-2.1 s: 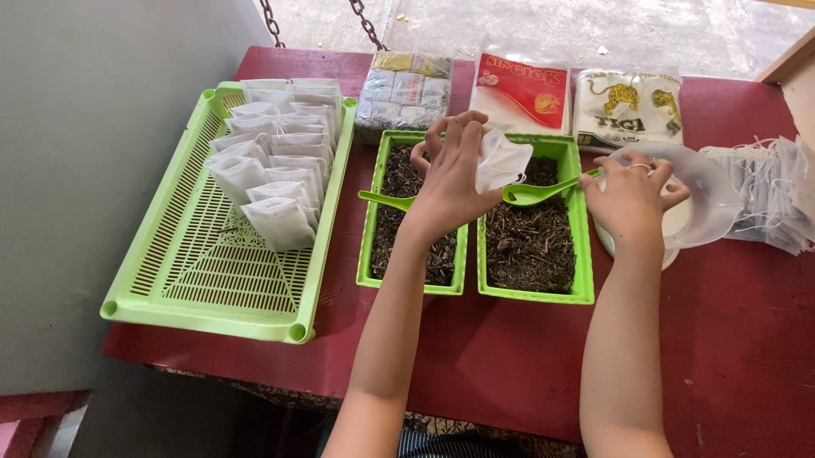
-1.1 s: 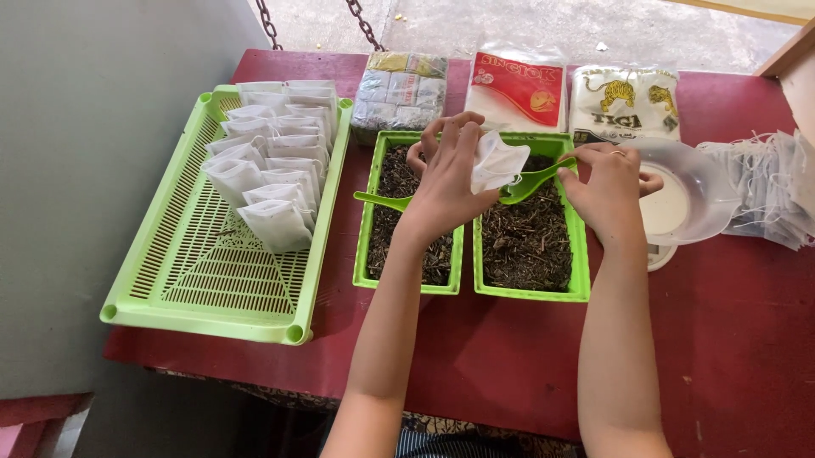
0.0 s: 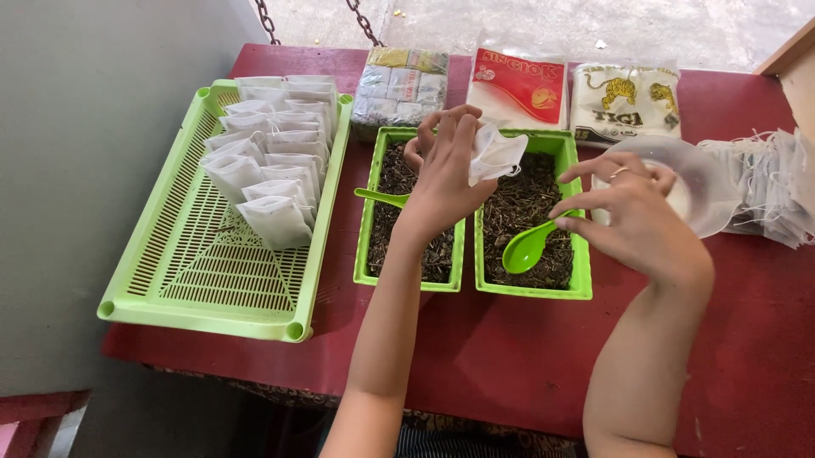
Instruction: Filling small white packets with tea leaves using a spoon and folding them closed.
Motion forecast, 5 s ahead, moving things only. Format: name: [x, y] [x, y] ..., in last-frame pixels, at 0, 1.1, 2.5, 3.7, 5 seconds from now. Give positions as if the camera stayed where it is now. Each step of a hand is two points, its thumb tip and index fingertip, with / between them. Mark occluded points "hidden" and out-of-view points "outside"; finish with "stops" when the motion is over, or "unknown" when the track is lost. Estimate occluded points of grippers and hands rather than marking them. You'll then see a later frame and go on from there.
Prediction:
green plastic spoon: [535, 240] [520, 225] [541, 197] [527, 182] [558, 222]
right hand: [556, 225]/[550, 220] [542, 199]/[538, 192] [556, 187]/[558, 186] [543, 167]/[546, 167] [578, 202]/[577, 198]

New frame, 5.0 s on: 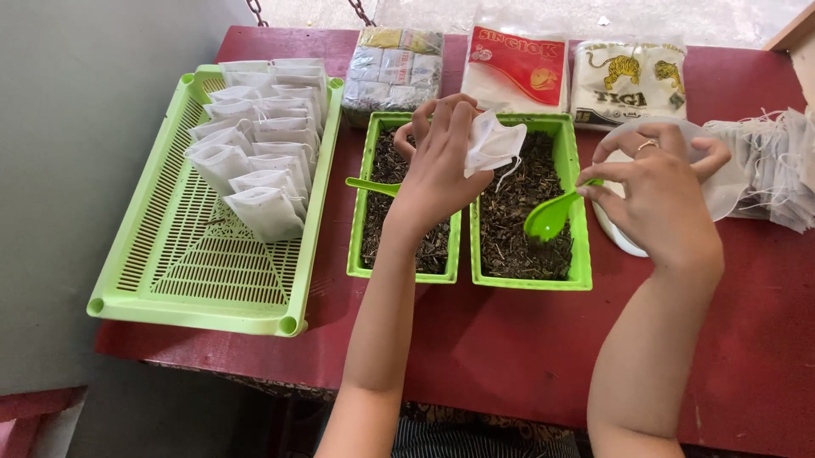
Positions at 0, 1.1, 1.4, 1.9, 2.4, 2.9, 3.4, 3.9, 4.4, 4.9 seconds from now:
green plastic spoon: [556, 210] [534, 197] [532, 162] [532, 192] [535, 186] [542, 202] [537, 189] [555, 181] [544, 190] [541, 177]
right hand: [578, 189]/[576, 185] [558, 175]/[560, 172] [556, 148]/[556, 146] [550, 179]/[547, 185] [555, 160]/[557, 158] [559, 164]/[563, 169] [556, 159]/[566, 156] [588, 145]/[590, 155] [571, 148]/[581, 175] [557, 152]/[562, 158]

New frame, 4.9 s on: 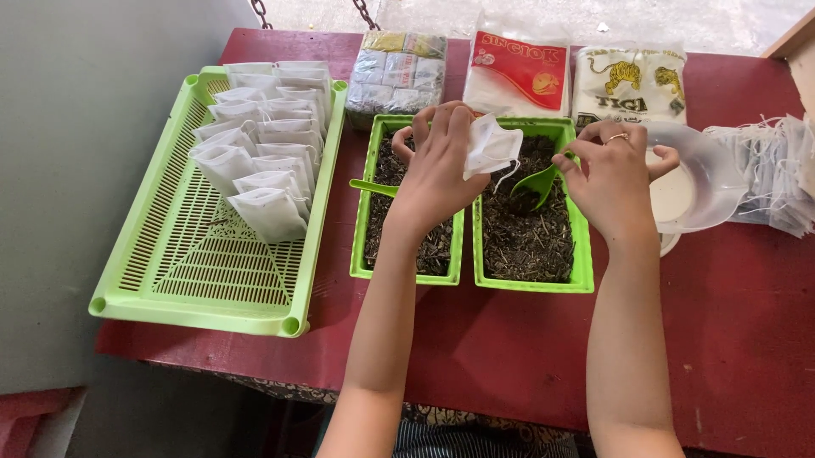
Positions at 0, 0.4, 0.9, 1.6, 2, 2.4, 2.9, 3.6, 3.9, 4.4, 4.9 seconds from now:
white drawstring tea packet: [490, 146] [492, 146] [493, 150] [501, 172] [506, 171] [511, 168] [507, 158] [488, 135] [486, 130] [509, 131] [539, 117]
green plastic spoon: [542, 181] [539, 196] [551, 186] [591, 155] [584, 154] [580, 145] [571, 134] [575, 146] [539, 197] [532, 202] [532, 202]
left hand: [481, 175]/[475, 132] [482, 176]/[476, 134] [484, 181]/[477, 135] [482, 200]/[481, 164] [494, 200]/[486, 170] [510, 196]/[494, 168] [503, 186]/[492, 156] [484, 166]/[470, 136] [486, 158]/[469, 135] [521, 155]/[492, 122] [529, 182]/[501, 115]
right hand: [559, 156]/[564, 162] [556, 167]/[561, 167] [583, 151]/[581, 164] [675, 121]/[662, 141] [649, 118]/[641, 142] [637, 123]/[628, 134] [629, 140]/[613, 132] [635, 124]/[634, 137] [565, 157]/[576, 170] [490, 184]/[527, 144] [554, 152]/[570, 147]

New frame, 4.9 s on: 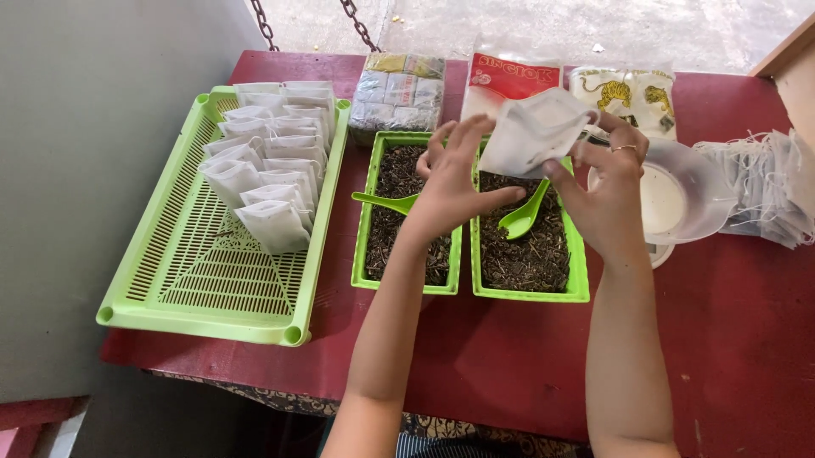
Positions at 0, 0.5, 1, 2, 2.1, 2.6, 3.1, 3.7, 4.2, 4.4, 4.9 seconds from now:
white drawstring tea packet: [532, 134] [524, 132] [530, 132] [527, 146] [527, 149] [534, 167] [538, 171] [531, 177] [538, 170] [545, 169] [552, 165]
left hand: [524, 195]/[497, 131] [513, 175]/[512, 167] [508, 176]/[509, 167] [514, 169]/[514, 160] [514, 174]/[510, 164] [511, 179]/[515, 175] [511, 162]/[510, 162] [514, 166]/[515, 163] [520, 200]/[518, 182] [516, 203]/[518, 185] [519, 187]/[513, 184]
right hand: [547, 166]/[562, 162] [525, 181]/[541, 151] [531, 177]/[540, 147] [536, 174]/[544, 153] [533, 179]/[541, 146] [533, 169]/[544, 145] [532, 171]/[541, 154] [529, 173]/[530, 163] [544, 159]/[549, 157] [543, 160]/[556, 154] [553, 156]/[560, 139]

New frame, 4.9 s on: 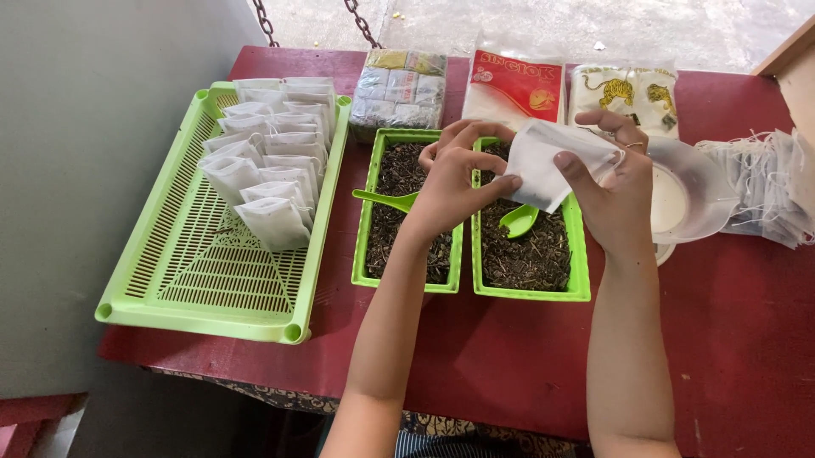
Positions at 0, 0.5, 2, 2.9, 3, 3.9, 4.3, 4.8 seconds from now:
white drawstring tea packet: [555, 163] [538, 169] [514, 183] [517, 182] [516, 181] [513, 184] [514, 196] [517, 191]
left hand: [521, 184]/[516, 182] [519, 162]/[512, 145] [514, 169]/[511, 163] [515, 166]/[510, 159] [511, 166]/[504, 159] [511, 172]/[509, 162] [513, 172]/[507, 169] [515, 163]/[516, 148]
right hand: [556, 153]/[564, 136] [537, 164]/[549, 155] [524, 173]/[536, 165] [525, 171]/[542, 166] [527, 174]/[547, 167] [527, 172]/[538, 164] [527, 172]/[545, 175] [526, 171]/[538, 166]

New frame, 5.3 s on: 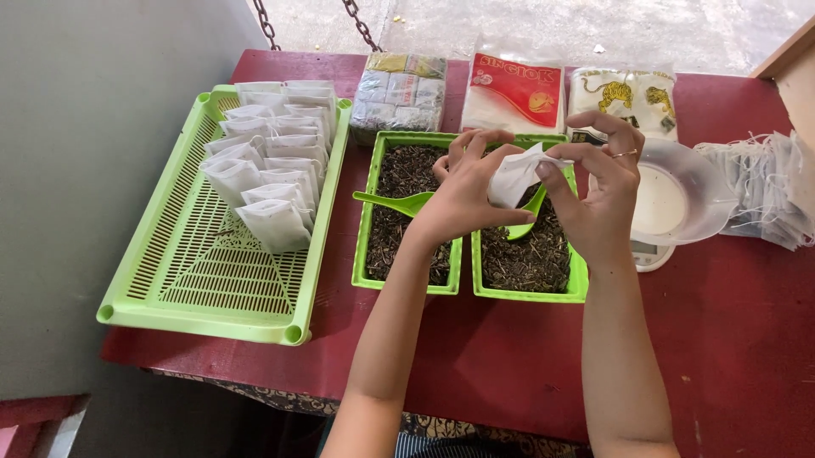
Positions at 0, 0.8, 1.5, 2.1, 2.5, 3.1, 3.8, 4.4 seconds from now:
white drawstring tea packet: [520, 176] [519, 171] [518, 172] [513, 173] [498, 158] [502, 160] stops
green plastic spoon: [530, 212] [530, 212] [517, 218] [523, 212] [520, 236] [541, 179] [531, 203] [538, 216]
left hand: [535, 221]/[525, 159] [499, 212]/[494, 169] [501, 210]/[494, 170] [493, 209]/[487, 171] [485, 192]/[475, 151] [489, 194]/[480, 156] stops
right hand: [535, 161]/[544, 159] [562, 165]/[562, 149] [546, 180]/[548, 169] [545, 197]/[554, 190] [528, 218]/[530, 222] [548, 170]/[554, 172] [552, 201]/[553, 198] [555, 202]/[561, 198]

